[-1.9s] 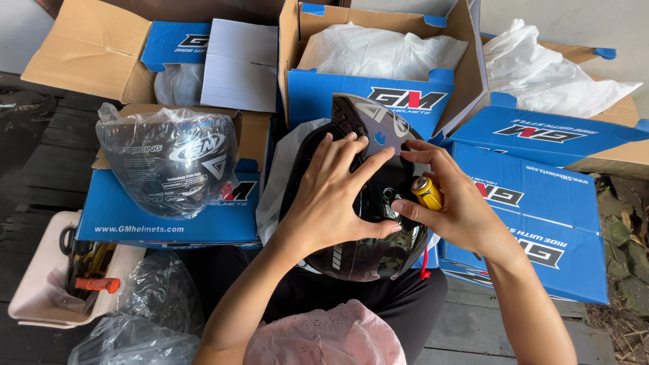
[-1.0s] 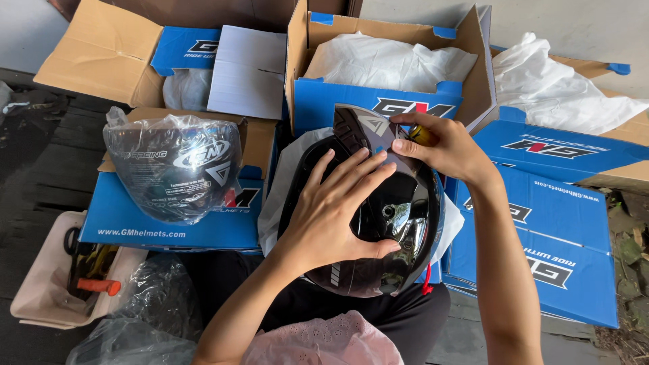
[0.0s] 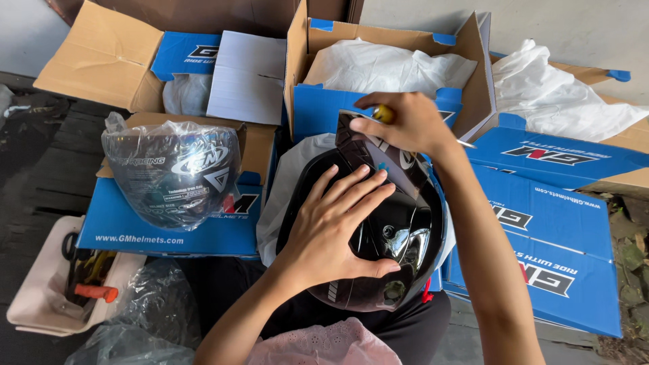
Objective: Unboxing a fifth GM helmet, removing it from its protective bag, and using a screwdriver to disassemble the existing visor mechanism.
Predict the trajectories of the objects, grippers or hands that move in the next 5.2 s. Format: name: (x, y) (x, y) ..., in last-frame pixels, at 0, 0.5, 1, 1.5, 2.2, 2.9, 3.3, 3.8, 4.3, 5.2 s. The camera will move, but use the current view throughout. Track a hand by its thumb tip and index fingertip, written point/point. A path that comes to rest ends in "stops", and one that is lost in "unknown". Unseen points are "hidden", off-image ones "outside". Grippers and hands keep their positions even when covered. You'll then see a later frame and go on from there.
yellow screwdriver: (386, 115) (392, 133) (401, 138) (452, 199) (449, 232) (485, 216) (506, 206) (434, 204) (434, 200) (439, 213)
left hand: (401, 270)/(393, 192) (397, 268)/(391, 191) (400, 269)/(392, 191) (395, 271)/(388, 191) (392, 279)/(384, 200) (399, 264)/(388, 189) (397, 263)/(385, 188) (396, 255)/(384, 181) (396, 252)/(385, 180) (400, 252)/(384, 177)
right hand: (358, 130)/(361, 113) (356, 164)/(368, 116) (367, 163)/(378, 130) (413, 200)/(422, 166) (417, 236)/(421, 193) (466, 217)/(476, 219) (484, 207)/(491, 208) (396, 214)/(400, 218) (396, 219)/(385, 219) (384, 214)/(377, 208)

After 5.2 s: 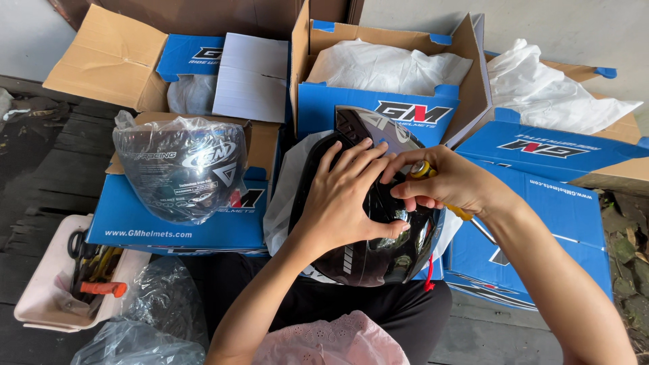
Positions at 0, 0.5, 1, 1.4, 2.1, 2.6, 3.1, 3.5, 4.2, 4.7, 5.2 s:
yellow screwdriver: (444, 195) (449, 204) (466, 187) (496, 119) (467, 128) (464, 132) (456, 139) (459, 137) (456, 133) (457, 136) (460, 141)
right hand: (392, 198)/(385, 192) (393, 200)/(396, 190) (424, 168)/(430, 155) (548, 87)/(552, 61) (498, 99)/(500, 79) (489, 117)/(492, 82) (463, 153)/(469, 95) (488, 122)/(460, 77) (483, 126)/(463, 78) (466, 125)/(463, 86) (468, 111)/(476, 102)

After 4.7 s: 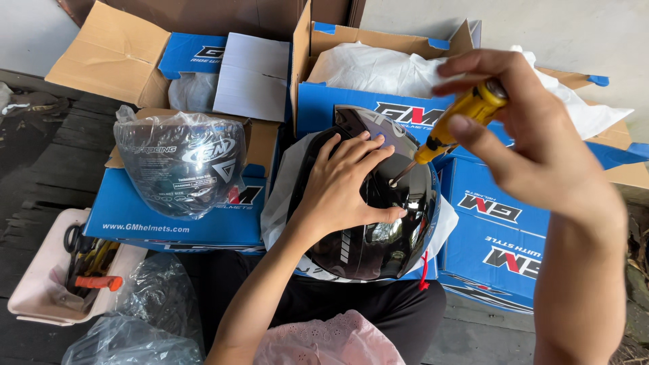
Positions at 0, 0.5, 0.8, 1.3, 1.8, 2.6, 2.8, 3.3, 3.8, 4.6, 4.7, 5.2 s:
yellow screwdriver: (451, 129) (455, 135) (451, 129) (451, 130) (448, 128) (447, 127) (450, 123) (444, 124) (447, 130) (446, 133) (445, 132) (433, 125)
right hand: (460, 119)/(457, 82) (462, 106)/(470, 98) (427, 127)/(469, 85) (436, 113)/(476, 102) (438, 142)/(468, 73) (449, 111)/(465, 86) (444, 132)/(460, 88) (442, 130)/(458, 89) (465, 128)/(459, 62) (427, 118)/(479, 101) (454, 110)/(466, 96) (444, 117)/(444, 76)

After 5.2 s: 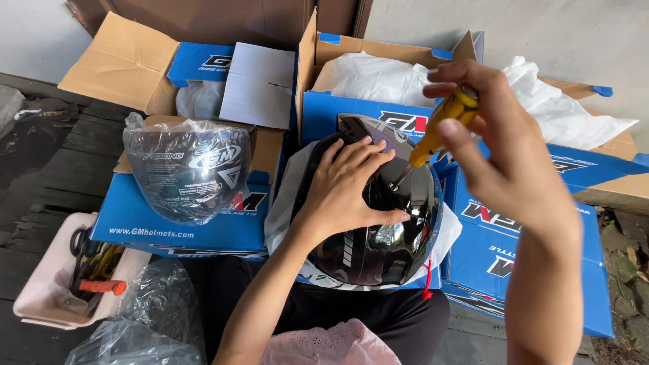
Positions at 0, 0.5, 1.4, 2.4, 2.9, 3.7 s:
black helmet with tinted visor: (367, 205) (367, 204) (364, 205) (397, 215) (402, 216) (352, 210)
yellow screwdriver: (436, 134) (451, 133) (452, 147) outside (581, 259) (523, 260)
small silver screw: (392, 187) (392, 186) (394, 188) (341, 191) stops
left hand: (409, 224)/(394, 159) (408, 223)/(394, 159) (410, 226)/(395, 162) (405, 232)/(398, 170) (405, 232)/(399, 171) (355, 244)/(349, 174)
right hand: (447, 126)/(448, 86) (424, 133)/(466, 95) (444, 146)/(476, 113) (527, 255)/(544, 273) (490, 257)/(503, 267) (420, 262)/(401, 242)

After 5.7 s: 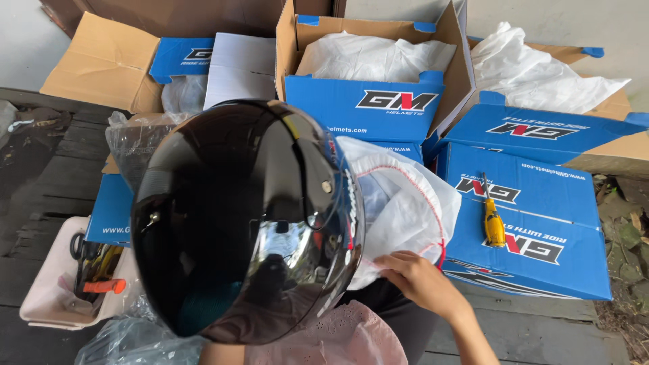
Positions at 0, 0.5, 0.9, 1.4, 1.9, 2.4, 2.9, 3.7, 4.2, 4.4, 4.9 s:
black helmet with tinted visor: (248, 221) (322, 176) (347, 163) (337, 156) (334, 136) (334, 136) hidden hidden hidden hidden hidden
white drawstring helmet bag: (398, 208) (408, 318) (379, 272) (363, 252) (355, 239) (352, 223) (352, 212) (359, 209) (366, 206) (363, 202) (368, 183)
left hand: (275, 269)/(175, 311) (261, 183)/(283, 164) (288, 159)/(318, 159) (301, 177)/(298, 153) (325, 173)/(326, 170) (297, 160)/(289, 180) (299, 135)/(296, 160) (316, 131)/(311, 150) (297, 144)/(293, 148) (293, 150)/(289, 172) (273, 157)/(282, 134)
right hand: (383, 278)/(375, 270) (433, 358)/(401, 362) (384, 187)/(382, 185) (351, 170)/(361, 167) (367, 181)/(375, 165) (399, 134)/(399, 127) (379, 118)/(379, 121) (390, 127)/(386, 135) (409, 128)/(397, 127) (416, 150)/(402, 143) (433, 140)/(416, 122)

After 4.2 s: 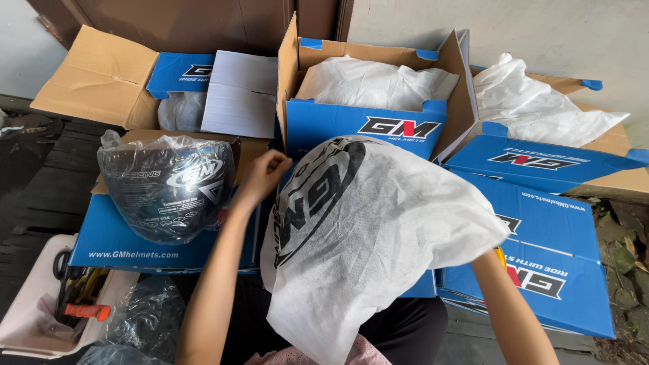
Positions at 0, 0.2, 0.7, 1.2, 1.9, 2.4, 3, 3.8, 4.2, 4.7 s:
white drawstring helmet bag: (370, 233) (369, 233) (376, 216) (357, 250) (382, 226) (386, 217) (388, 221) (365, 224) (360, 218) (361, 213)
left hand: (300, 167)/(296, 170) (298, 176)/(291, 196) (278, 192)/(287, 162) (323, 302)/(295, 175) (352, 166)/(329, 125) (335, 123)/(314, 127) (340, 144)/(345, 125) (437, 268)/(434, 263) (425, 275)/(432, 263) (433, 284)/(435, 276)
right hand: (417, 155)/(403, 150) (423, 177)/(407, 168) (442, 168)/(424, 148) (447, 194)/(442, 168) (507, 223)/(502, 224) (490, 190)/(488, 137) (433, 273)/(438, 266) (488, 223)/(484, 233) (534, 358)/(505, 275) (457, 303)/(468, 313)

